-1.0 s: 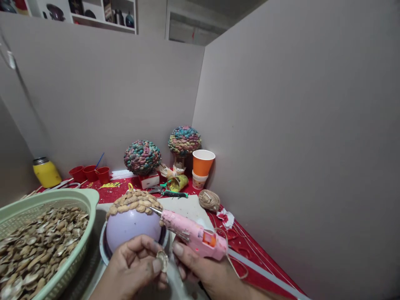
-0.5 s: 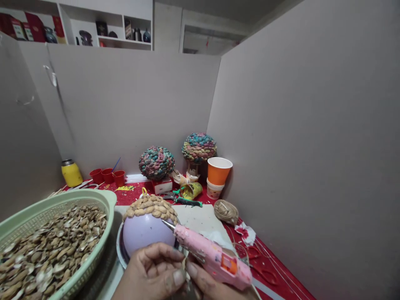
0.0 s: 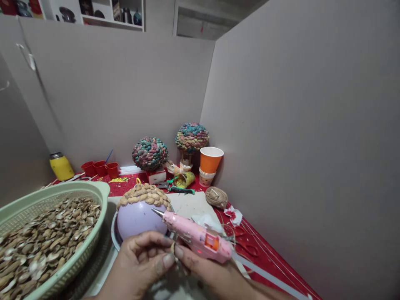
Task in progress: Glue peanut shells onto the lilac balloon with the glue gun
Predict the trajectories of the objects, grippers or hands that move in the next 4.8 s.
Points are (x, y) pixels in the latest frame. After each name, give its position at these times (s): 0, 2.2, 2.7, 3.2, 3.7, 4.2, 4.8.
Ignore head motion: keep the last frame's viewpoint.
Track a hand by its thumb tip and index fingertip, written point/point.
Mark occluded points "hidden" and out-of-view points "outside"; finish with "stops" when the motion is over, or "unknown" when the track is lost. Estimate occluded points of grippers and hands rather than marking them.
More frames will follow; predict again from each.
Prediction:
pink glue gun: (198, 238) (204, 216) (200, 246) (195, 281) (188, 282) (186, 281) (186, 278)
peanut shell half: (173, 248) (164, 246) (152, 248) (142, 249) (145, 250) stops
left hand: (177, 257)/(171, 249) (166, 252)/(161, 244) unknown
right hand: (172, 247)/(187, 262) (192, 222)/(183, 238) unknown

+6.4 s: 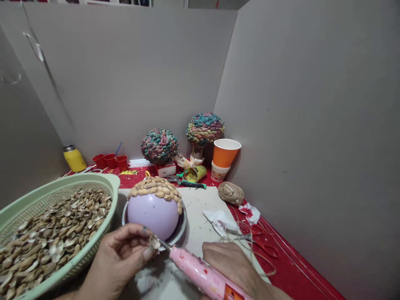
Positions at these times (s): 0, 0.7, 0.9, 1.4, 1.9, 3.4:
left hand: (154, 248)/(148, 238) (151, 245)/(146, 236) (152, 246)/(147, 238) (157, 255)/(152, 245) (158, 253)/(153, 244) (154, 247)/(147, 240)
right hand: (199, 292)/(217, 292) (198, 297)/(218, 294) (186, 297)/(213, 295) (200, 295)/(217, 296) (200, 295)/(220, 295) (193, 287)/(218, 290)

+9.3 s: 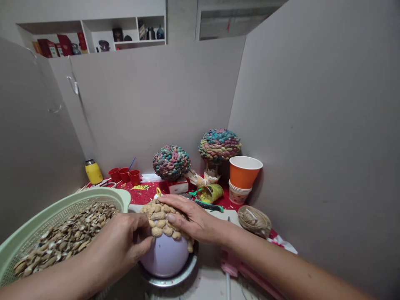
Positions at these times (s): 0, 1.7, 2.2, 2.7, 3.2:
pink glue gun: (238, 267) (238, 267) (238, 267) (229, 252) (228, 247)
right hand: (168, 219)/(158, 201) (172, 212)/(162, 194) (249, 277)/outside (246, 272)/(233, 250) (249, 273)/(230, 245)

